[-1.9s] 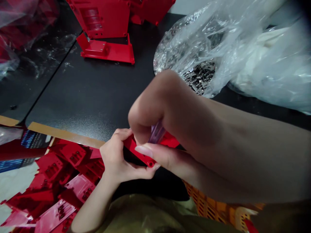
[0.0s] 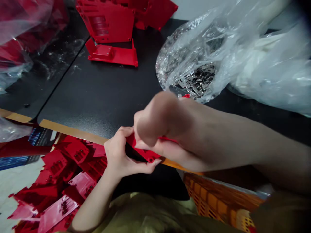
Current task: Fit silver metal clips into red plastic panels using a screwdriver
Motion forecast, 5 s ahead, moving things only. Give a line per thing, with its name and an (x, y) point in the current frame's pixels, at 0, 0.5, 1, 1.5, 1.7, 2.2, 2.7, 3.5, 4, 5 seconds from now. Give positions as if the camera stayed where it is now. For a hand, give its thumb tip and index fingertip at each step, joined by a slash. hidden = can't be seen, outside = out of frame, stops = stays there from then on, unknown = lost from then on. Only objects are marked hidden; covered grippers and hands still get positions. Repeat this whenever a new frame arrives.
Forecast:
red plastic panel: (152, 149) (154, 146) (156, 142) (155, 127) (147, 122) (137, 129) (132, 122) (138, 116) stops
purple-handled screwdriver: hidden (153, 140) (157, 131) (263, 106) (238, 138) (184, 140) (167, 123) (168, 132) (161, 135) (159, 134)

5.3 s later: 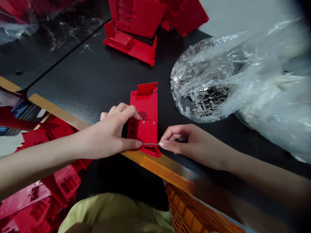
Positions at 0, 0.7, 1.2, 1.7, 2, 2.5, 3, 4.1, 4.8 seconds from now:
purple-handled screwdriver: (160, 144) (180, 143) (169, 145) (165, 147) (164, 148) (156, 144) (148, 143) (155, 144) (153, 143)
left hand: (142, 141)/(140, 123) (138, 136)/(144, 116) (137, 139)/(143, 120) (139, 143)/(140, 121) (138, 146)/(141, 122) (140, 148)/(140, 122) (139, 147)/(140, 121) stops
right hand: (158, 144)/(161, 148) (174, 146)/(169, 146) (164, 146)/(159, 147) (164, 148)/(161, 153) (163, 147)/(163, 155) (167, 147)/(168, 150) (162, 143)/(164, 152) (158, 147)/(159, 147) (156, 149)/(162, 154)

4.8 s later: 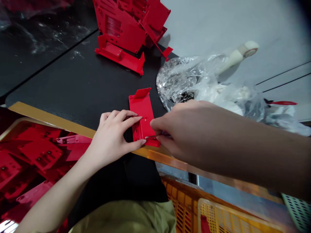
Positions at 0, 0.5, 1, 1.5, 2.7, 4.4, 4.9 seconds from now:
red plastic panel: (143, 116) (141, 116) (148, 117) (146, 115) (146, 116) (132, 114) (132, 114)
purple-handled screwdriver: (161, 135) (154, 135) (180, 136) (169, 136) (171, 133) (213, 145) (258, 148)
left hand: (145, 141)/(141, 120) (146, 141)/(141, 120) (150, 127)/(150, 111) (159, 130)/(158, 118) (154, 132)/(150, 121) unknown
right hand: (164, 139)/(170, 140) (162, 129)/(162, 132) (177, 138)/(169, 137) (170, 136)/(164, 137) (165, 134)/(165, 137) (211, 146)/(203, 139) (281, 128)/(272, 150)

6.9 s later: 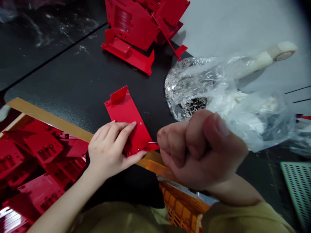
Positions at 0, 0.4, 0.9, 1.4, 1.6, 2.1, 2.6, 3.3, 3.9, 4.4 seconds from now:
right hand: (200, 103)/(203, 153) (196, 102)/(197, 156) (192, 80)/(198, 136) (190, 99)/(205, 150) (188, 99)/(202, 151) (193, 99)/(206, 151) (196, 88)/(203, 151) (170, 98)/(183, 145) (185, 92)/(196, 138) (175, 96)/(190, 147)

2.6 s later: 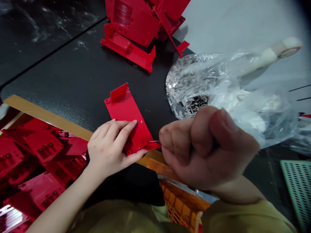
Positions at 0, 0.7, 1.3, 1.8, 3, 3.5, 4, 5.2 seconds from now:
purple-handled screwdriver: (157, 141) (157, 142) (158, 142) hidden hidden hidden hidden (215, 135)
red plastic panel: (128, 49) (128, 49) (128, 49) (128, 49) (128, 49) (135, 48) (200, 148) (170, 127)
left hand: (145, 147)/(135, 122) (145, 147)/(134, 123) (146, 148)/(135, 122) (145, 146)/(135, 123) (186, 134)/(187, 112) (147, 68)/(145, 56) (171, 168)/(171, 146) (149, 109)/(137, 82)

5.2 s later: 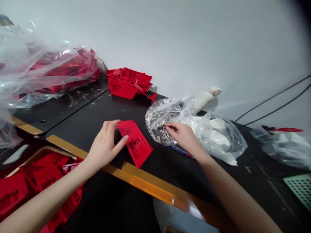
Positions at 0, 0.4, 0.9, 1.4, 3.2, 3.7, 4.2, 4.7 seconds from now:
red plastic panel: (135, 142) (139, 144) (137, 156) (141, 157) (143, 152) (149, 154) stops
small silver metal clip: hidden (167, 142) (162, 144) (146, 131) hidden hidden hidden hidden
left hand: (126, 134)/(120, 121) (142, 149)/(130, 132) (137, 152)/(130, 155) (142, 155)/(137, 159) (141, 152)/(135, 155) (138, 154)/(133, 153) (136, 135)/(133, 138) (133, 149)/(125, 152)
right hand: (167, 127)/(165, 128) (166, 142)/(170, 144) (162, 147)/(165, 148) (149, 131)/(146, 133) (214, 130)/(213, 136) (199, 136)/(201, 135) (198, 136)/(200, 134) (209, 135)/(208, 135)

